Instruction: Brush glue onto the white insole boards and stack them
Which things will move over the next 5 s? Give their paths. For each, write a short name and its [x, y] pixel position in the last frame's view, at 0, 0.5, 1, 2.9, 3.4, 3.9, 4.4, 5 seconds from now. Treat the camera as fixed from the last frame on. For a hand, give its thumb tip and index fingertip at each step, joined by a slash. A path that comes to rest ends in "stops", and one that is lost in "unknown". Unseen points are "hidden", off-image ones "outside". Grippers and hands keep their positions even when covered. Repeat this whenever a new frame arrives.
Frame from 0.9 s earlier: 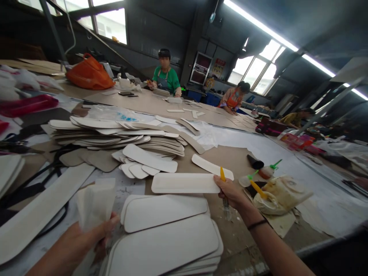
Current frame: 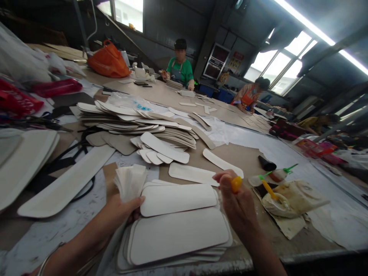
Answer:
yellow-handled glue brush: [236, 186] [175, 194] [185, 193] [231, 192] [152, 201] [215, 211] [173, 184] [164, 185]
bundle of thin white strips: [129, 195] [126, 197] [127, 195] [127, 193] [112, 196] [131, 235] [126, 195] [131, 190]
thin translucent white strip: hidden hidden hidden hidden [131, 189] [204, 176] [184, 203] [185, 201]
left hand: [148, 196]/[140, 210] [144, 198]/[139, 209] [144, 200]/[137, 210] [144, 194]/[139, 206] [138, 205]/[138, 200] [155, 248]/[152, 252] [146, 199]/[141, 206] [149, 194]/[143, 206]
right hand: [223, 176]/[214, 184] [166, 185]/[170, 192] [177, 188]/[180, 191] [223, 184]/[223, 189] [126, 204]/[141, 206] [196, 184]/[198, 194] [166, 198]/[175, 196] [159, 198]/[165, 196]

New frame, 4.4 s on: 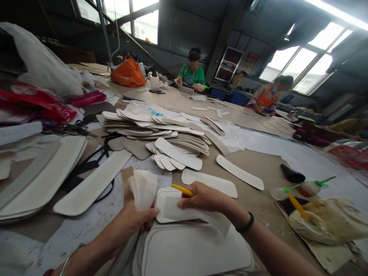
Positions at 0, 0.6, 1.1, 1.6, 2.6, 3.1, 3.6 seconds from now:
yellow-handled glue brush: [187, 192] [178, 193] [233, 195] [200, 196] [199, 191] [199, 193] [200, 194]
bundle of thin white strips: [142, 201] [146, 197] [147, 195] stops
thin translucent white strip: [198, 215] [199, 212] [229, 204] [189, 213] [202, 205] stops
right hand: [180, 207]/[189, 206] [172, 206]/[178, 205] [226, 202]/[230, 207] [191, 211]/[198, 217] [197, 202]/[206, 202] [199, 204]/[205, 204] [200, 206]/[206, 204]

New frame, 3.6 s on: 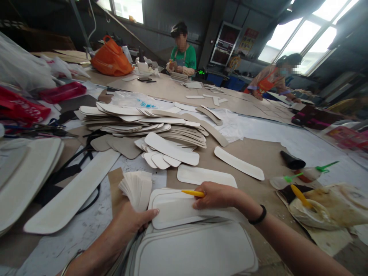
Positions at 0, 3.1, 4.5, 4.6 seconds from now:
yellow-handled glue brush: [197, 194] [265, 206] [271, 254] [271, 254]
bundle of thin white strips: [137, 199] [112, 212] [102, 259] [101, 260]
white rounded insole board: [191, 209] [188, 205] [191, 262] [191, 262]
thin translucent white strip: [200, 209] [189, 205] [191, 258] [191, 258]
left hand: [159, 207]/[150, 214] [141, 212]/[140, 207] [130, 268]/[140, 234] [131, 267]/[140, 234]
right hand: [197, 207]/[204, 205] [239, 190]/[247, 206] [242, 241]/[244, 250] [242, 242]/[244, 252]

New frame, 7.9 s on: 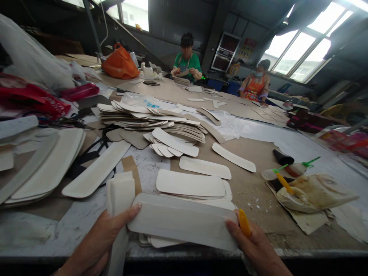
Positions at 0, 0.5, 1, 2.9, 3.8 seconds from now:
yellow-handled glue brush: [246, 234] [246, 232] [243, 220] [231, 219] [234, 222]
left hand: [144, 202]/[135, 186] [142, 203]/[138, 189] [141, 204]/[144, 193] [143, 215]/[135, 204] [146, 209]/[144, 198]
right hand: [227, 218]/[231, 235] [226, 220]/[225, 229] [224, 213]/[231, 230] [223, 215]/[224, 219] [226, 214]/[226, 215]

